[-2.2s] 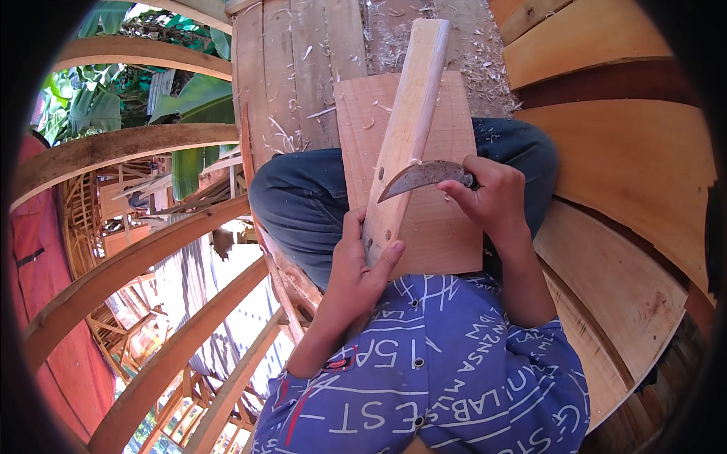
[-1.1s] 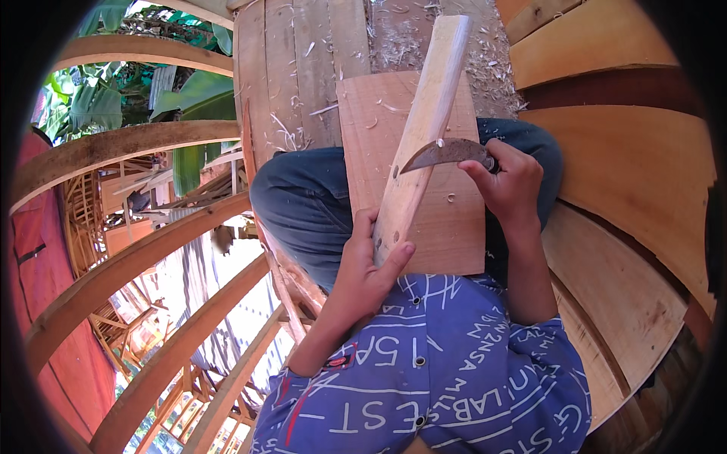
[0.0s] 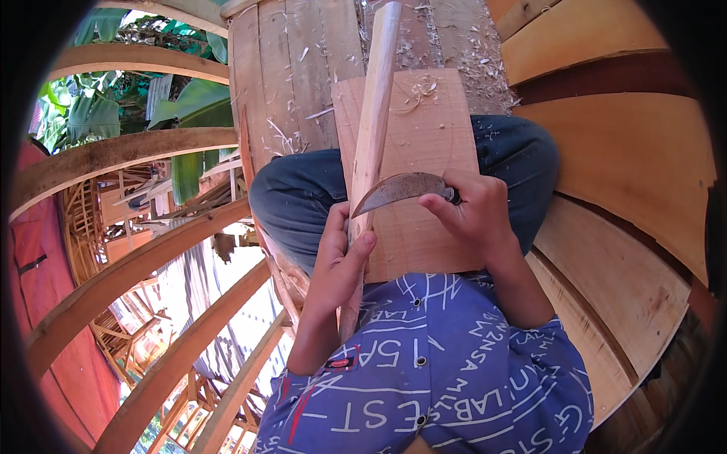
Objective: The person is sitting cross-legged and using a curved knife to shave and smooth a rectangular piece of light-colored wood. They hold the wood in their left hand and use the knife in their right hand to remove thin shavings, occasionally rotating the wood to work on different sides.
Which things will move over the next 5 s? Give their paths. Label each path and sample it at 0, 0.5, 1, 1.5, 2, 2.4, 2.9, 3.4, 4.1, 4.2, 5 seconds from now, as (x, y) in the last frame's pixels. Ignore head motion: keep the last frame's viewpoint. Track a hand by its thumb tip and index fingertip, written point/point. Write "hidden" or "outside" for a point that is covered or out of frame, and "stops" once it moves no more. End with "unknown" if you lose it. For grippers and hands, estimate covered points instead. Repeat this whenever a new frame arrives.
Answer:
long light-colored wood slat: (368, 153) (419, 155) (412, 154) (407, 149) (411, 154) (416, 166) (435, 171) (433, 152) (422, 125) (427, 127) (417, 130)
curved-blade knife: (409, 186) (516, 87) (460, 120) (436, 184) (453, 160) (545, 92) (514, 101) (489, 122) (433, 171) (440, 166) (432, 164)
left hand: (373, 229)/(365, 207) (402, 253)/(392, 228) (407, 258)/(369, 223) (407, 246)/(368, 212) (412, 251)/(370, 217) (408, 254)/(380, 225) (435, 233)/(412, 201) (436, 222)/(411, 183) (409, 242)/(413, 203) (411, 246)/(420, 210) (398, 248)/(417, 211)
right hand: (415, 202)/(448, 194) (508, 110)/(523, 136) (465, 142)/(488, 153) (441, 197)/(474, 193) (455, 172)/(498, 176) (536, 112)/(547, 138) (524, 90)/(523, 118) (522, 108)/(524, 130) (432, 185)/(477, 177) (438, 174)/(485, 167) (435, 182)/(477, 176)

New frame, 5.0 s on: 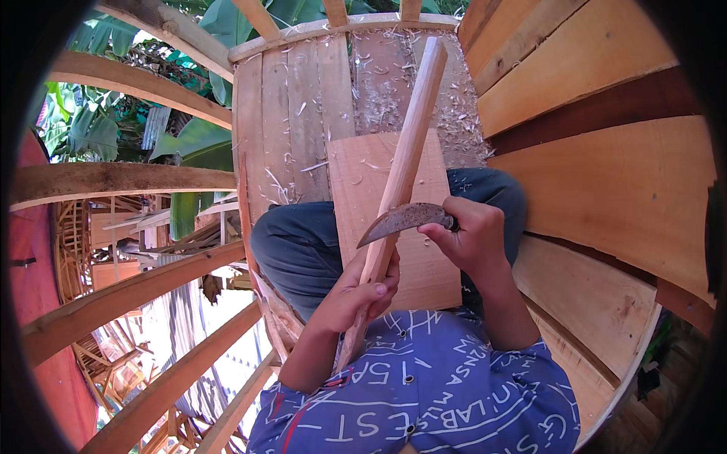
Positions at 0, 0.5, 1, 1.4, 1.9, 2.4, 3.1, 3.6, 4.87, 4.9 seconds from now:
long light-colored wood slat: (399, 187) (392, 189) (406, 191) (397, 198) (411, 193) (417, 210) (435, 218) (398, 202) (402, 196) (417, 204)
curved-blade knife: (411, 216) (415, 247) (423, 228) (497, 167) (429, 209) (540, 128) (514, 129) (418, 226) (481, 147) (499, 139)
left hand: (384, 285)/(399, 256) (387, 295)/(391, 249) (398, 301)/(398, 262) (390, 303)/(391, 263) (388, 307)/(404, 267) (392, 317)/(403, 275) (409, 320)/(405, 278) (392, 299)/(382, 261) (390, 304)/(367, 267) (393, 305)/(370, 268)
right hand: (413, 231)/(450, 223) (420, 254)/(457, 239) (417, 239)/(467, 217) (480, 183)/(493, 195) (420, 226)/(467, 210) (520, 143)/(520, 171) (507, 154)/(517, 178) (418, 238)/(462, 220) (482, 167)/(507, 179) (493, 160)/(513, 177)

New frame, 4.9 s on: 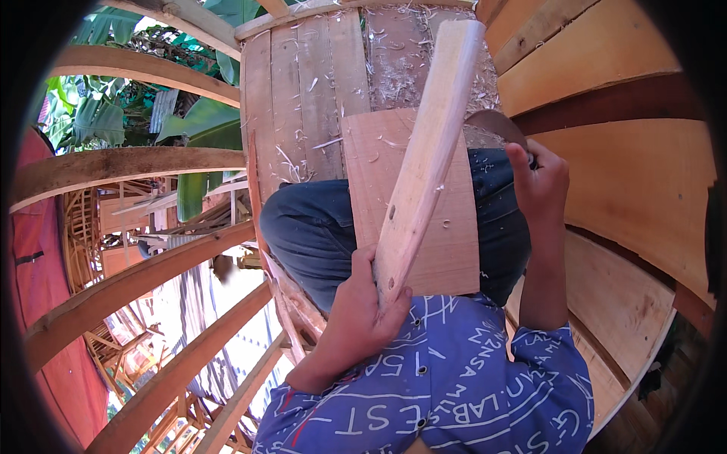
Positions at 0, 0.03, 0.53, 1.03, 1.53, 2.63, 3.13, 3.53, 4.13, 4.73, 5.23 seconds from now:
long light-colored wood slat: (421, 176) (437, 185) (413, 166) (400, 161) (427, 172) (439, 194) (401, 164) (443, 200) (412, 175) (421, 178) (437, 199)
curved-blade knife: (503, 127) (523, 120) (447, 176) (446, 202) (490, 141) (550, 84) (443, 183) (543, 73) (462, 140) (451, 170) (542, 84)
left hand: (407, 290)/(383, 251) (410, 292)/(386, 252) (406, 277)/(378, 241) (404, 264)/(368, 229) (419, 278)/(380, 243) (420, 288)/(377, 253) (409, 270)/(358, 235) (418, 292)/(375, 255) (414, 283)/(371, 245) (409, 279)/(385, 243) (414, 290)/(399, 258)
right hand: (505, 148)/(529, 162) (517, 142)/(535, 160) (447, 189)/(489, 182) (459, 204)/(494, 202) (498, 143)/(522, 163) (530, 105)/(545, 140) (444, 199)/(492, 186) (528, 102)/(546, 131) (472, 140)/(505, 147) (446, 191)/(489, 182) (529, 108)/(537, 131)

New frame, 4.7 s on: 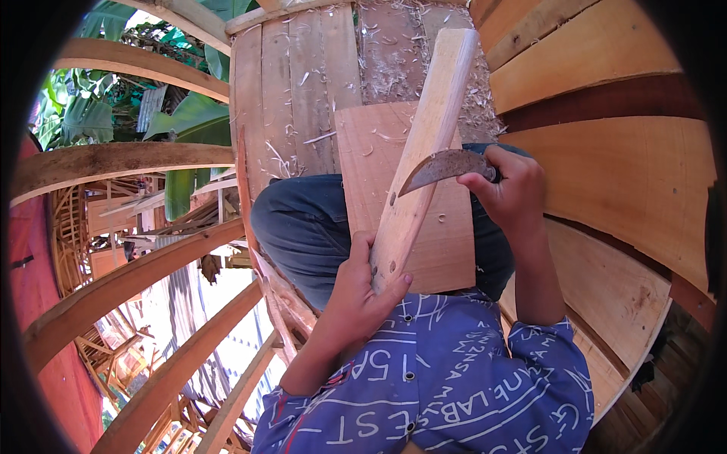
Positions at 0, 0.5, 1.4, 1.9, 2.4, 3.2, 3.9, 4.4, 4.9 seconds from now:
long light-colored wood slat: (420, 170) (435, 192) (422, 191) (411, 174) (417, 177) (460, 200) (426, 184) (394, 172) (426, 171)
curved-blade knife: (450, 163) (541, 81) (539, 93) (438, 188) (455, 158) (532, 85) (461, 143) (444, 195) (450, 174)
left hand: (408, 274)/(383, 237) (412, 284)/(396, 253) (402, 288)/(391, 258) (400, 276)/(397, 246) (394, 289)/(403, 261) (394, 302)/(421, 283) (387, 289)/(416, 262) (368, 283)/(399, 256) (395, 284)/(416, 253)
right hand: (446, 183)/(488, 176) (528, 104)/(535, 127) (529, 112)/(533, 135) (435, 205)/(486, 184) (455, 162)/(503, 155) (522, 108)/(523, 131) (457, 162)/(502, 163) (453, 202)/(486, 200) (446, 191)/(494, 174)

